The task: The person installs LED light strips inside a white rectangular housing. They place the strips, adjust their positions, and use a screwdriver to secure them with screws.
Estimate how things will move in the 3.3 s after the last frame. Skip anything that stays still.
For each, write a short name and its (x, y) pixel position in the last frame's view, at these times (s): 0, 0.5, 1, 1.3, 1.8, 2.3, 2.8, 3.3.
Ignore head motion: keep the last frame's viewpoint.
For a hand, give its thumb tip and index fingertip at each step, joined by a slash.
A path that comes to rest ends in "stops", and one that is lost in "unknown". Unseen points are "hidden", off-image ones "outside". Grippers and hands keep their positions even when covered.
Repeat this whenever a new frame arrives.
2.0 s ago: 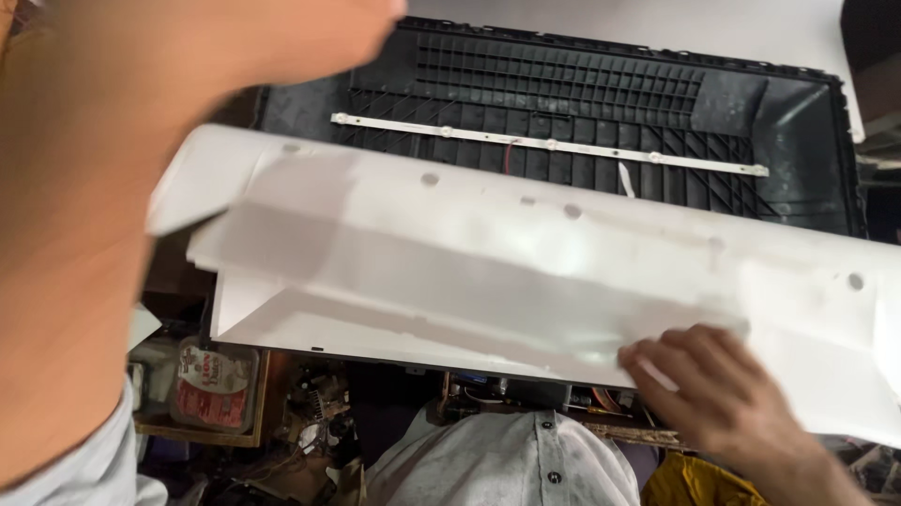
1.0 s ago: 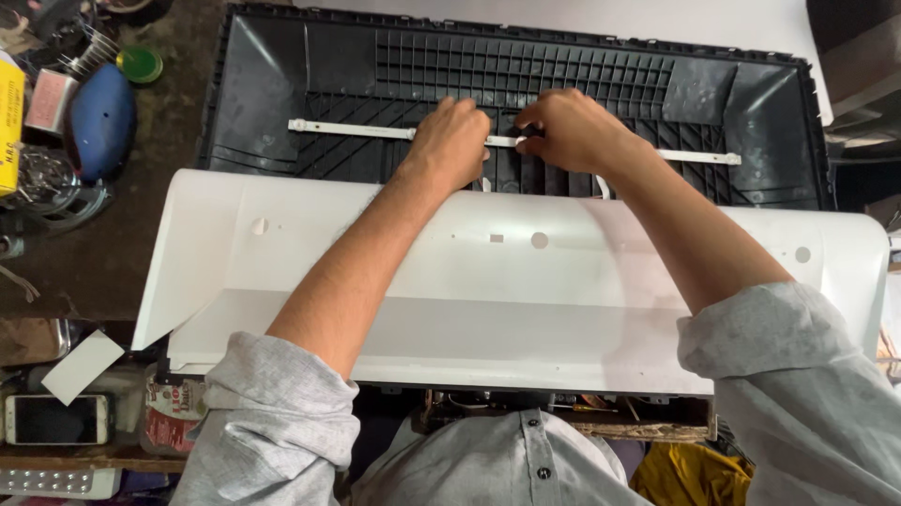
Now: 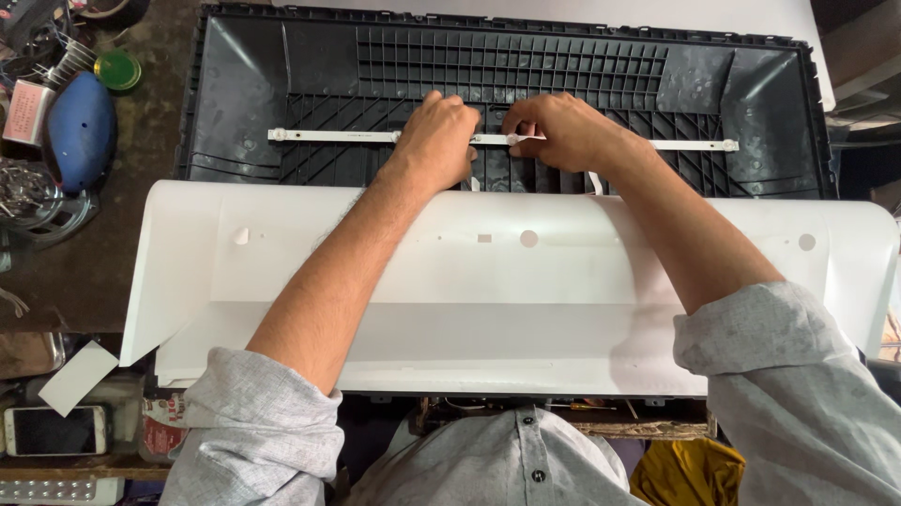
left hand: (468, 161)/(465, 134) (470, 150)/(471, 139) (472, 151)/(470, 139) (453, 145)/(465, 133) (461, 158)/(451, 142) stops
right hand: (514, 151)/(511, 134) (609, 127)/(602, 108) (598, 146)/(588, 139) (567, 140)/(558, 129) (500, 150)/(492, 135) (500, 151)/(481, 132) (488, 149)/(484, 138) (492, 143)/(484, 136)

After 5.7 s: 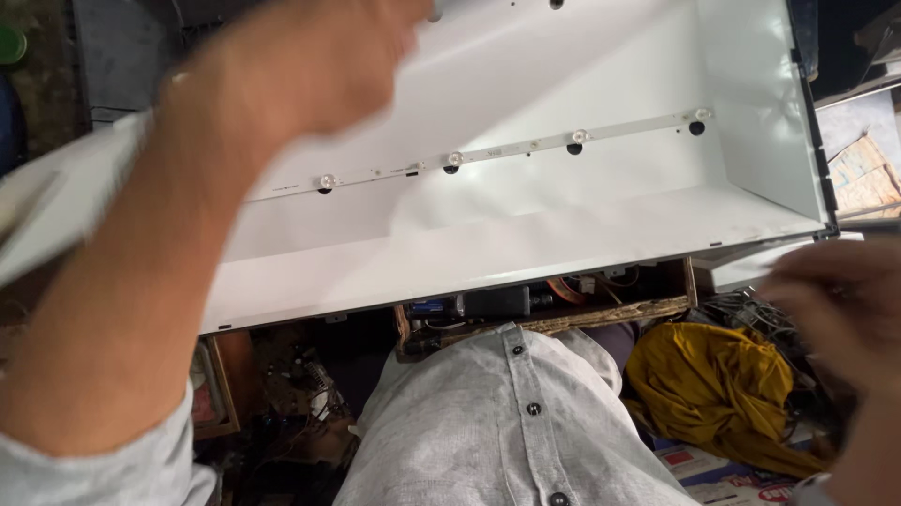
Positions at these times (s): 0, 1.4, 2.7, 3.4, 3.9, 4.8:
white reflector sheet: (450, 126) (434, 224) (438, 224) (438, 225) (445, 224) (429, 135)
right hand: (737, 280)/(723, 252) outside outside outside (512, 24)/(542, 22) outside

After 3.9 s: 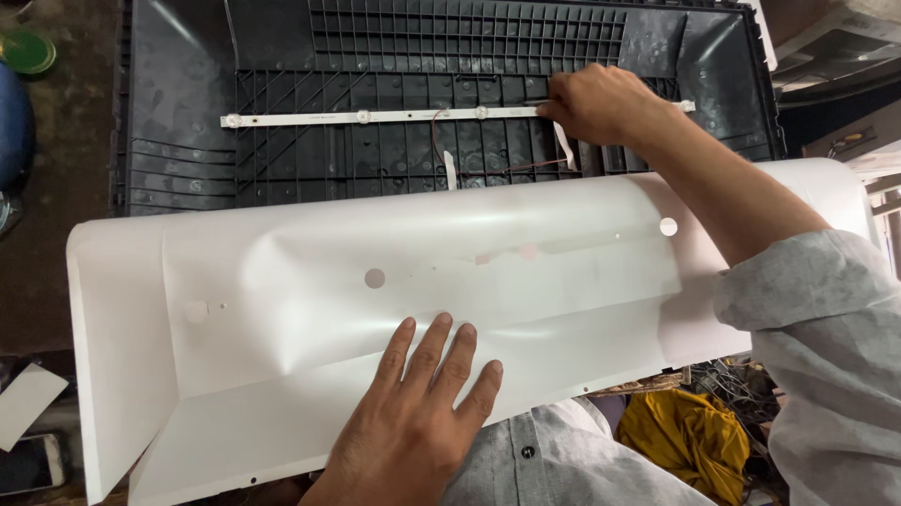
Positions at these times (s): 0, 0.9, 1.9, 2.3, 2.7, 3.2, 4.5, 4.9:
white reflector sheet: (458, 291) (451, 205) (440, 152) (440, 152) (440, 152) (440, 152) (441, 176) (438, 171)
left hand: (468, 405)/(486, 367) (404, 203)/(432, 168) outside outside (351, 247)/(345, 232) (358, 236)/(353, 220) (448, 377)/(439, 311) (449, 380)/(438, 311)
right hand: (539, 109)/(565, 109) (801, 20)/(778, 13) unknown

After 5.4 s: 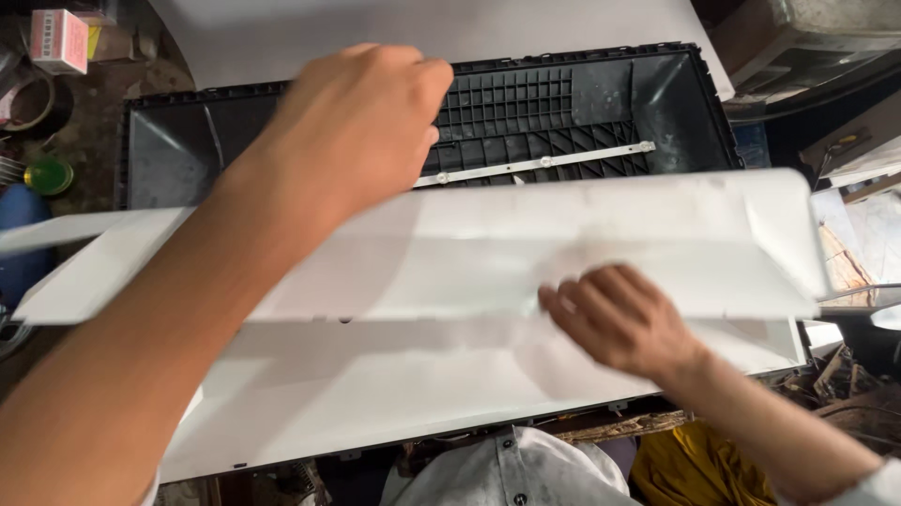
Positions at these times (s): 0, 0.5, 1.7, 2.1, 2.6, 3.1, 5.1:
white reflector sheet: (458, 288) (472, 284) (447, 243) stops
white LED strip: (442, 177) (451, 168) (406, 195) (466, 293) (484, 291) (484, 291) (459, 304)
left hand: (414, 139)/(405, 124) (428, 172)/(429, 164) (417, 192)/(422, 170) (459, 305)/(458, 287) (224, 327)/(186, 301) (263, 367)/(257, 352) (221, 367)/(204, 346)
right hand: (563, 290)/(543, 285) (574, 360)/(563, 340) (809, 269)/(811, 279) (858, 382)/outside (703, 308)/(726, 283) (700, 227)/(709, 193) unknown

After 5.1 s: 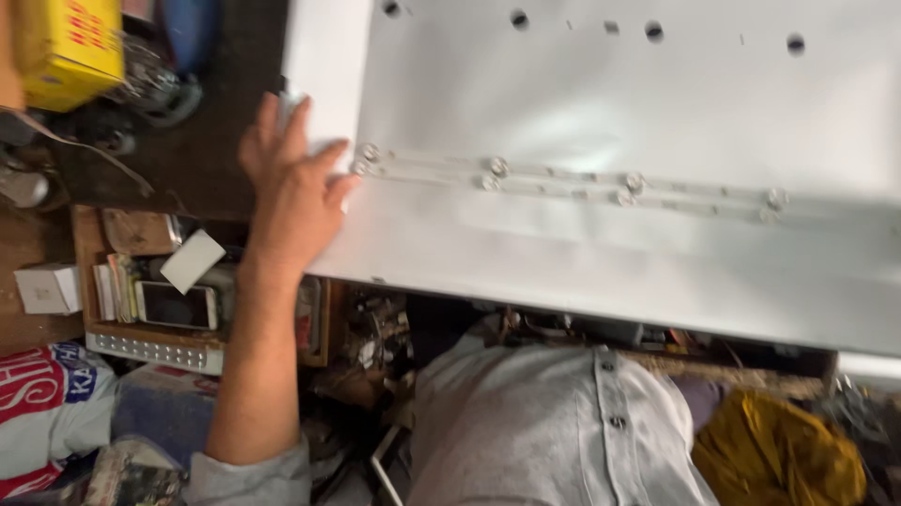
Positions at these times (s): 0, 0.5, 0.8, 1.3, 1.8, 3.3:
left hand: (359, 182)/(348, 155) (355, 162)/(349, 155) (363, 161)/(356, 156) (358, 176)/(347, 148) (364, 183)/(342, 161) (349, 181)/(337, 158)

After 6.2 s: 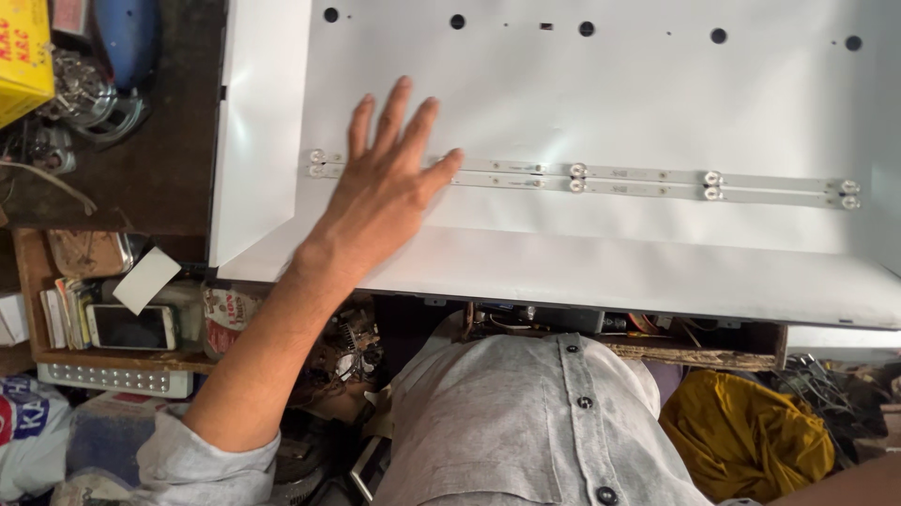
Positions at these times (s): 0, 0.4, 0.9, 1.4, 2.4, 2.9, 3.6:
white LED strip: (576, 186) (576, 186) (576, 186) (576, 186) (576, 186) (578, 174) (558, 180)
left hand: (432, 175)/(459, 163) (533, 168)/(568, 162) (644, 152)/(688, 155) (761, 146)/(820, 152) (350, 141)/(354, 92) (319, 170)/(317, 139) (300, 158)/(319, 146)

